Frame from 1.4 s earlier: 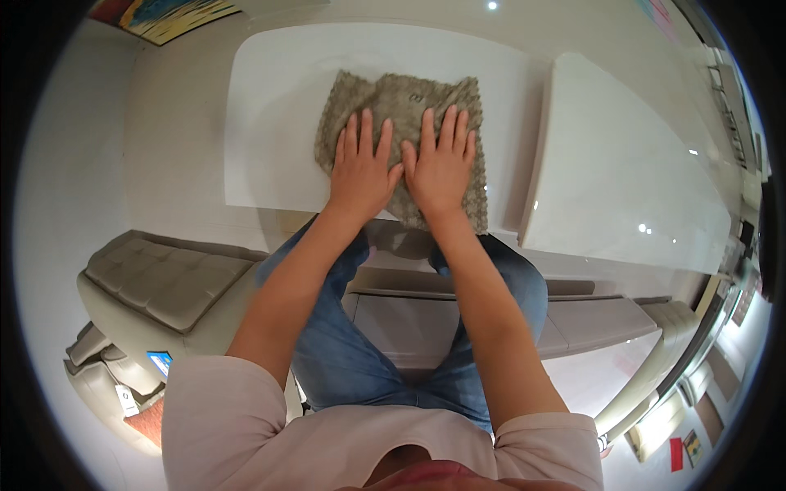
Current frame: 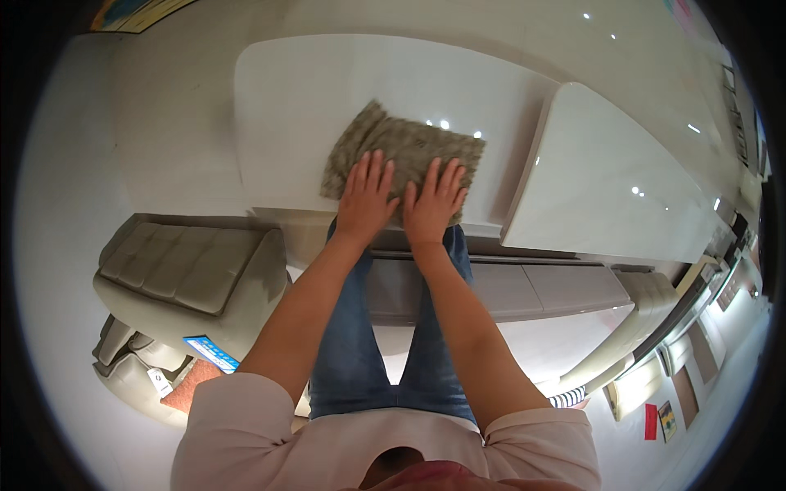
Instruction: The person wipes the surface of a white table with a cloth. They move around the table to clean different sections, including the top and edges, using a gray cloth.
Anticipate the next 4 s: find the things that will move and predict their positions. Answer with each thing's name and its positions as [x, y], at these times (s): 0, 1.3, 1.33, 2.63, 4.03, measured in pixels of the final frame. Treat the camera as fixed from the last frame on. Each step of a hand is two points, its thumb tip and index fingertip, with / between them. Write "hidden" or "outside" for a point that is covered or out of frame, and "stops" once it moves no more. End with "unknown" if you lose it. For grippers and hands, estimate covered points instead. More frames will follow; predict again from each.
gray cloth: [405, 166] [450, 99] [447, 98] [415, 174] [359, 362]
left hand: [395, 199]/[389, 163] [460, 105]/[459, 62] [453, 106]/[451, 64] [412, 197]/[428, 166] [315, 384]/[312, 374]
right hand: [411, 182]/[438, 158] [475, 96]/[507, 79] [469, 96]/[501, 80] [436, 198]/[470, 186] [390, 356]/[393, 338]

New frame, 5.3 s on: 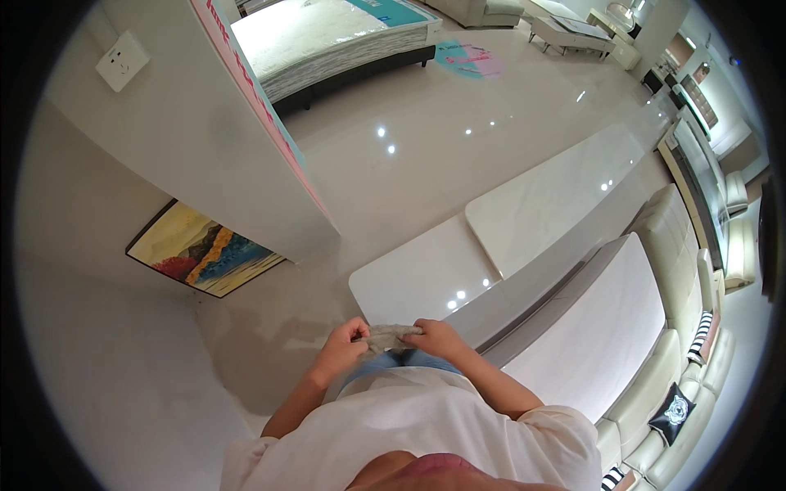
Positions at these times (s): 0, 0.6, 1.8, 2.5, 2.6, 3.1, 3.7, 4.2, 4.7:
gray cloth: [388, 338] [355, 329] [256, 288] [276, 248] [285, 235] [389, 155] [478, 124] [499, 141] [506, 190]
left hand: [365, 346]/[365, 340] [323, 330]/[323, 323] [231, 288]/[231, 280] [247, 253]/[249, 244] [255, 243]/[258, 234] [355, 164]/[372, 156] [459, 112]/[467, 109] [494, 116]/[497, 119] [533, 185]/[536, 190]
right hand: [402, 338]/[416, 339] [370, 339]/[382, 335] [262, 288]/[270, 282] [282, 245]/[291, 238] [291, 229]/[299, 222] [400, 142]/[402, 137] [494, 138]/[498, 135] [484, 149]/[496, 149] [484, 209]/[494, 216]

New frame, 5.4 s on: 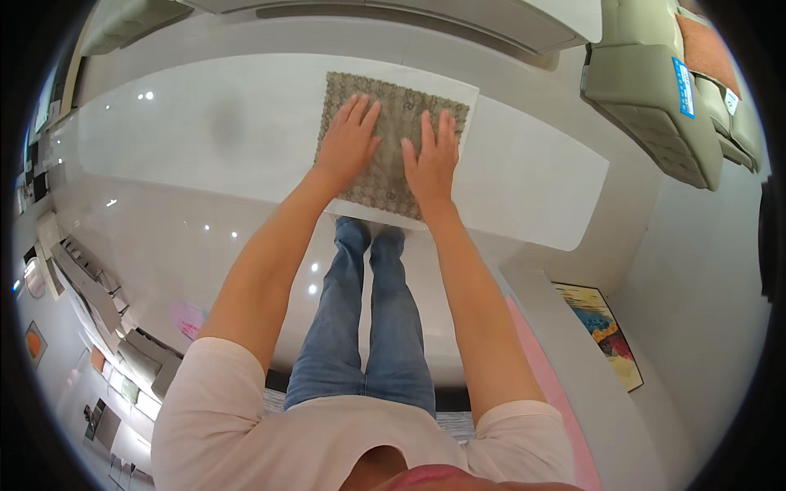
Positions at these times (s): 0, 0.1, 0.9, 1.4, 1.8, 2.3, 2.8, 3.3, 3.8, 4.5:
gray cloth: [391, 142] [391, 144] [402, 122] [397, 164] [388, 169] [301, 154] [295, 164] [390, 149] [403, 137] [384, 106]
left hand: [374, 139]/[376, 107] [377, 139]/[375, 106] [404, 121]/[392, 88] [396, 185]/[383, 151] [386, 196]/[375, 161] [297, 162]/[288, 131] [292, 188]/[287, 155] [392, 154]/[404, 122] [405, 144]/[418, 109] [378, 113]/[379, 75]
right hand: [405, 145]/[427, 116] [400, 147]/[421, 118] [415, 114]/[447, 89] [409, 180]/[435, 157] [395, 188]/[428, 166] [305, 151]/[336, 125] [300, 183]/[311, 159] [407, 147]/[433, 132] [424, 147]/[455, 138] [396, 94]/[430, 77]

